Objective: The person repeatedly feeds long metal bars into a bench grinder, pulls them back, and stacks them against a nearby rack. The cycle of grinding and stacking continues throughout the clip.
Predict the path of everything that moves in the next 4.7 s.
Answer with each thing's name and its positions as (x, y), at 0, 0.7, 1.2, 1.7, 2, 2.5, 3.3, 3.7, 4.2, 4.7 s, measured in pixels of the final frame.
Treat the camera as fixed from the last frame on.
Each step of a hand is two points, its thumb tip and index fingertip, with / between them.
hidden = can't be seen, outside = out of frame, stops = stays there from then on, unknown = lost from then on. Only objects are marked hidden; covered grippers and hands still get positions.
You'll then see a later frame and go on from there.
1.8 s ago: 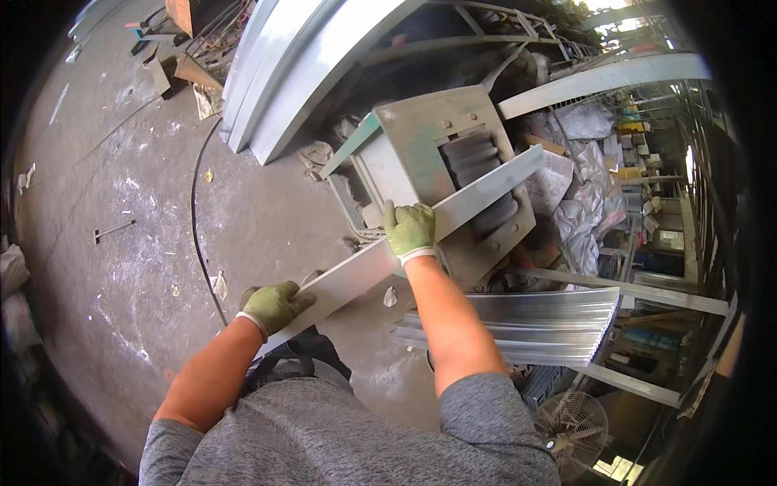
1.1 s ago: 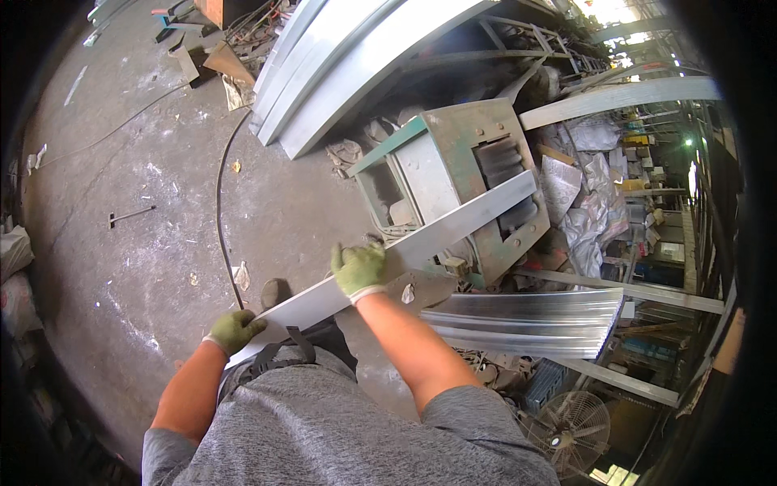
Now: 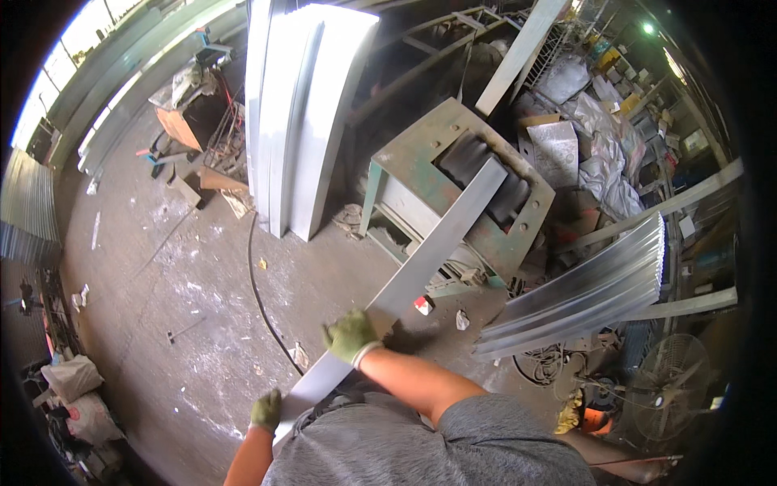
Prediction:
long flat metal bar: (391, 304) (421, 280) (443, 266) (440, 208) (375, 160) (290, 113) (311, 111) (318, 107) (325, 116) (324, 125)
left hand: (276, 389)/(276, 400) (283, 377)/(276, 369) (300, 353)/(283, 319) (459, 250)/(406, 181) (397, 209)/(356, 160) (307, 138)/(279, 118) (323, 134)/(300, 114) (328, 133)/(303, 115) (341, 150)/(336, 147) (334, 159)/(323, 156)
right hand: (323, 328)/(338, 336) (479, 260)/(450, 242) (406, 287)/(401, 276) (385, 290)/(381, 270) (393, 287)/(388, 280) (460, 332)/(461, 332) (437, 332)/(439, 332) (434, 335)/(433, 340) (428, 322)/(427, 328) (419, 339)/(419, 343)

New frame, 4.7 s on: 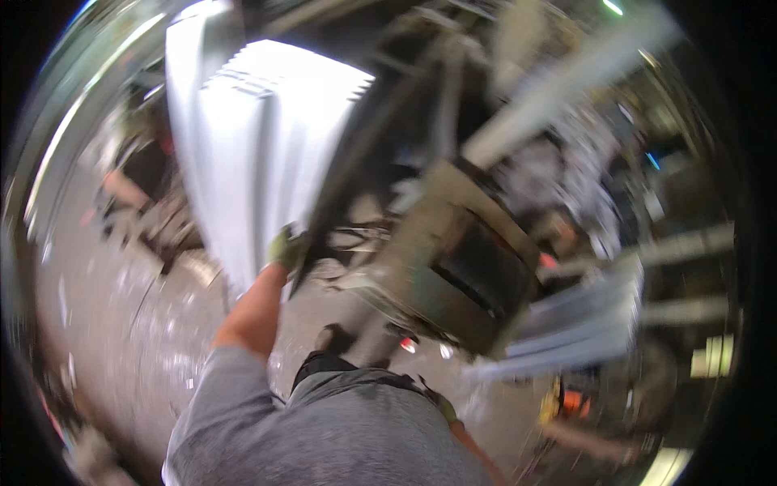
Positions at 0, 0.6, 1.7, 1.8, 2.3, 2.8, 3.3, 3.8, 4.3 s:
long flat metal bar: hidden hidden (560, 356) (563, 356) (561, 398) (426, 403) (403, 366) (418, 336) (411, 337)
left hand: (308, 234)/(292, 225) (278, 348)/(274, 343) (287, 403)/(273, 391) (302, 400)/(287, 389) (378, 415)/(367, 386) (302, 443)/(302, 435) outside/(276, 478) (338, 454)/(328, 446) (317, 477)/(307, 462)
right hand: (417, 398)/(416, 396) (486, 382)/(493, 384) (576, 345)/(585, 347) (577, 352)/(586, 352) (603, 394)/(606, 381) (539, 365)/(524, 335) (423, 336)/(406, 328) (434, 292)/(423, 292) (410, 331)/(399, 324)

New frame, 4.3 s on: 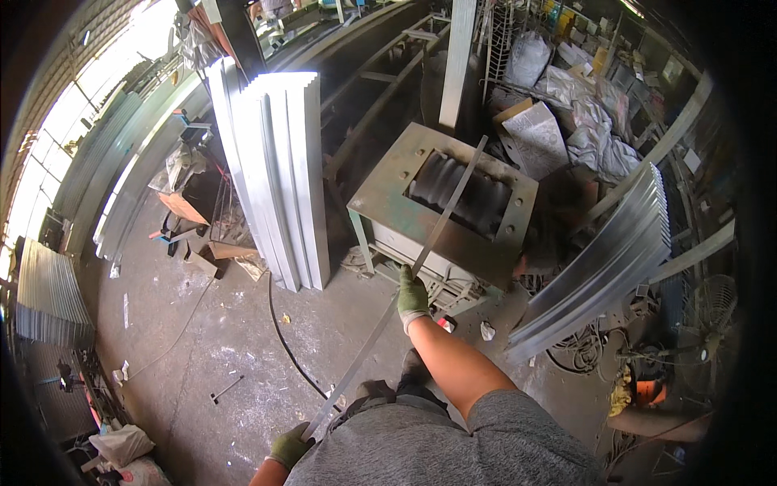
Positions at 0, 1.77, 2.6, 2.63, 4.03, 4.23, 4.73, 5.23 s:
long flat metal bar: (410, 277) (457, 181) (461, 183) (457, 190) (420, 268) (436, 249) (441, 259) (415, 299)
left hand: (316, 440)/(310, 424) (410, 266)/(404, 268) (413, 283)/(397, 290) (408, 290)/(393, 298) (342, 399)/(333, 398) (371, 365)/(359, 375) (376, 358)/(367, 370) (336, 404)/(333, 414)
right hand: (403, 265)/(404, 273) (481, 374)/(482, 380) (466, 349)/(460, 361) (463, 345)/(459, 355) (417, 237)/(434, 222) (435, 207)/(450, 196) (446, 205)/(459, 193) (413, 265)/(429, 246)

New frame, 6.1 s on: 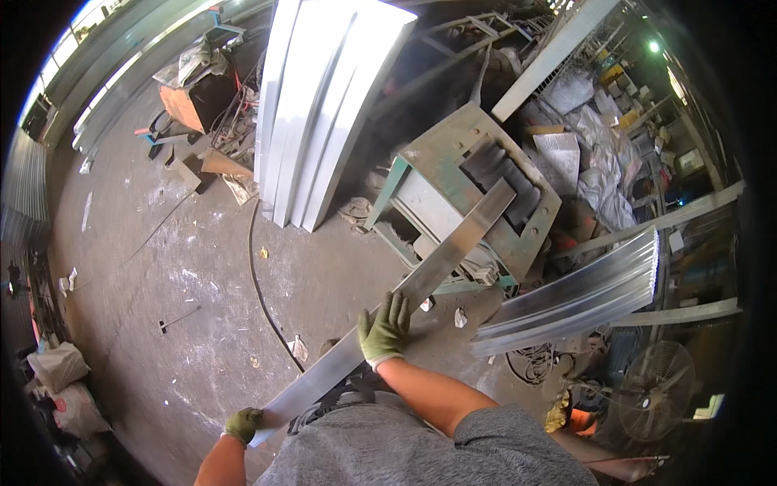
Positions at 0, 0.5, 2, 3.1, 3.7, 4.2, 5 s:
long flat metal bar: (396, 309) (453, 243) (515, 176) (513, 175) (500, 191) (494, 207) (498, 195)
left hand: (259, 409)/(261, 413) (358, 341)/(336, 340) (478, 239)/(456, 236) (482, 225)/(455, 228) (436, 277)/(412, 281) (449, 278)/(422, 283) (434, 280)/(407, 284)
right hand: (363, 312)/(392, 291) (452, 218)/(469, 208) (491, 189)/(498, 185) (493, 182)/(499, 180) (481, 193)/(485, 188) (491, 192)/(496, 187) (480, 196)/(488, 188)

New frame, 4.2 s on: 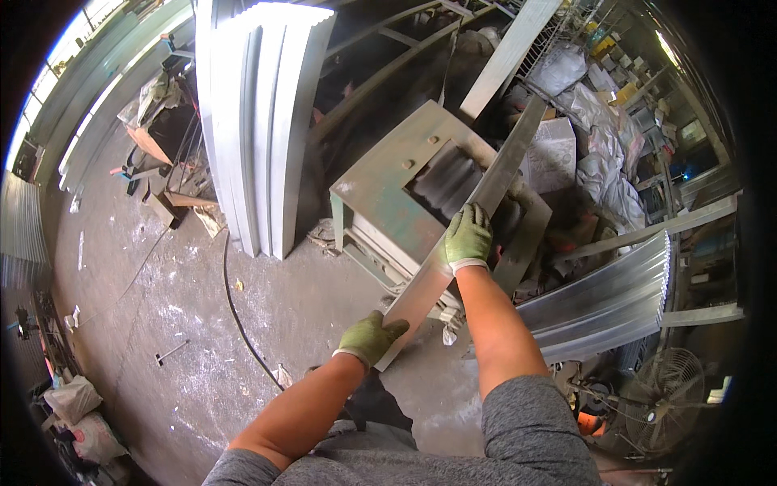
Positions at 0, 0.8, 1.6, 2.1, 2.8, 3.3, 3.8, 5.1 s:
long flat metal bar: (461, 233) (467, 216) (422, 277) (364, 329) (410, 274) (407, 287) (363, 343) (489, 162)
left hand: (405, 324)/(380, 326) (390, 326)/(365, 327) (331, 390)/(313, 389) (259, 428)/(254, 430) (290, 396)/(291, 398) (306, 424)/(301, 399) (255, 456)/(258, 439) (438, 226)/(419, 231)
right hand: (459, 213)/(467, 204) (446, 218)/(456, 206) (415, 256)/(423, 245) (326, 346)/(334, 330) (372, 286)/(384, 289) (373, 289)/(389, 300) (301, 376)/(318, 380) (450, 393)/(455, 391)

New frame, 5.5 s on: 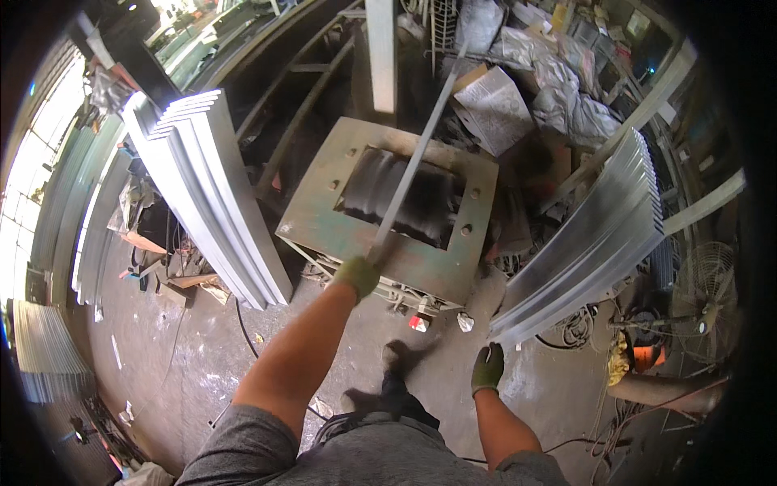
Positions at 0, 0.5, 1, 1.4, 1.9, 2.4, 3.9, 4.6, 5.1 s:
long flat metal bar: (415, 160) (377, 284) (357, 352) (371, 294) (397, 255) (389, 280) (373, 302) (408, 176) (411, 172)
left hand: (381, 271)/(366, 275) (330, 420)/(325, 418) (307, 474)/(302, 468) (316, 440)/(311, 430) (348, 373)/(341, 378) (338, 392)/(337, 399) (315, 435)/(309, 434) (382, 257)/(368, 264) (385, 256)/(373, 260)
right hand: (485, 348)/(490, 343) (375, 302)/(378, 283) (334, 397)/(332, 383) (345, 329)/(351, 308) (383, 217)/(389, 210) (373, 250)/(379, 245) (341, 328)/(345, 310) (389, 270)/(393, 250) (394, 249)/(397, 234)

